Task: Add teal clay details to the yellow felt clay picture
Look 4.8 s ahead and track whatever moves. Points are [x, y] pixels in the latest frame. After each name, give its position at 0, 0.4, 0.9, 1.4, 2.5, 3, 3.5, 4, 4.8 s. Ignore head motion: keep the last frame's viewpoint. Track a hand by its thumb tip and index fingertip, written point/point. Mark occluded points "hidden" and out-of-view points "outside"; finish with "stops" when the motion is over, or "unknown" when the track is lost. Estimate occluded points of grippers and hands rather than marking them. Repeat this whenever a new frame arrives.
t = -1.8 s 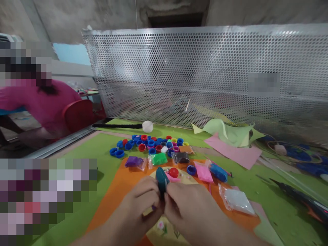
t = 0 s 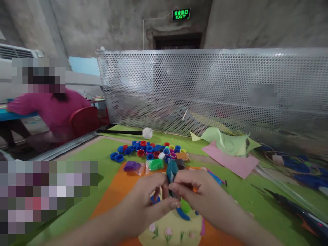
teal clay in clear plastic bag: [172, 173] [163, 186] [160, 196] [166, 195] [169, 193] [172, 196] [170, 196] [168, 195] [170, 192]
left hand: [180, 195]/[166, 204] [172, 212]/[158, 228] [154, 194]/[137, 215] [151, 189]/[141, 211] [151, 189]/[148, 196] [149, 188]/[150, 194] [153, 188]/[146, 202] [155, 192]/[151, 198] [151, 185]/[149, 189]
right hand: [172, 189]/[180, 203] [163, 204]/[181, 214] [171, 193]/[187, 202] [159, 216]/[161, 184] [160, 212]/[165, 179] [160, 218]/[167, 184] [164, 214]/[166, 185] [161, 215]/[166, 184] [165, 207]/[167, 180]

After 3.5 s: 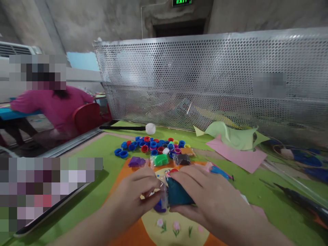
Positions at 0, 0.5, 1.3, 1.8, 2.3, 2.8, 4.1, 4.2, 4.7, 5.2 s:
teal clay in clear plastic bag: [178, 193] [176, 192] [179, 189] [187, 178] [185, 183] [180, 188] [185, 186] [185, 186] [180, 195] [184, 185]
left hand: [160, 185]/[154, 200] [163, 189]/[158, 195] [159, 183]/[156, 187] [158, 171]/[158, 177] [161, 184]/[165, 182] [162, 186]/[165, 191] [165, 192]/[169, 193] [163, 192]/[169, 194] [162, 192]/[166, 201] [152, 169]/[153, 169]
right hand: [172, 210]/[173, 182] [170, 212]/[173, 181] [173, 204]/[175, 177] [182, 194]/[183, 166] [181, 197]/[181, 174] [176, 203]/[176, 177] [177, 193]/[179, 175] [178, 194]/[179, 176] [176, 205]/[171, 184] [175, 194]/[180, 169]

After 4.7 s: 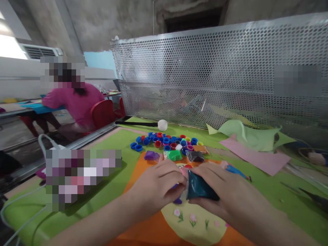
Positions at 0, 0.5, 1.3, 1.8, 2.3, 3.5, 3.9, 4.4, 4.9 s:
teal clay in clear plastic bag: [200, 187] [207, 177] [242, 191] [238, 195] [231, 231] [226, 243] [231, 233] [231, 224] [230, 223]
small piece of teal clay: hidden [178, 160] [189, 179] [194, 189] [202, 217] hidden [215, 227] [202, 203] [202, 205]
left hand: [184, 183]/[187, 191] [174, 161]/[176, 161] [187, 181]/[184, 179] [193, 191]/[195, 192] [204, 219]/[207, 220] [207, 223]/[215, 233] [209, 223]/[212, 225] [206, 216]/[201, 203] [204, 214]/[205, 205]
right hand: [194, 196]/[191, 177] [198, 185]/[201, 163] [238, 195]/[238, 182] [233, 197]/[233, 185] [226, 244]/[224, 211] outside/[213, 230] outside/[226, 216] [229, 232]/[227, 208] [227, 230]/[225, 209]

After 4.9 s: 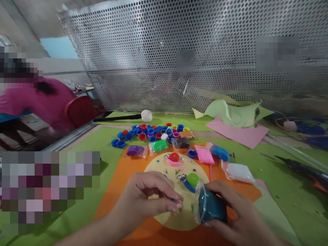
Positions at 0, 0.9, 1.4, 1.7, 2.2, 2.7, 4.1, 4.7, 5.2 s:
teal clay in clear plastic bag: [211, 206] [218, 178] [216, 180] stops
small piece of teal clay: [176, 201] [172, 194] [175, 190] [173, 195] [172, 187] [171, 181] hidden hidden hidden
left hand: [179, 208]/[177, 201] [182, 203]/[180, 200] [182, 193]/[188, 192] [185, 201]/[180, 200] [178, 190]/[181, 190] [171, 180]/[178, 179] [173, 184]/[182, 169] [177, 192]/[181, 167] [178, 197]/[181, 170]
right hand: [209, 211]/[206, 193] [212, 181]/[213, 167] [211, 183]/[210, 171] stops

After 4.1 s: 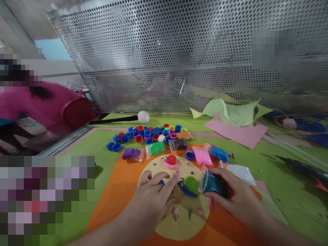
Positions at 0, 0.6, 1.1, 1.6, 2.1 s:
left hand: [170, 190]/[179, 174] [173, 199]/[177, 172] [174, 204]/[177, 175] stops

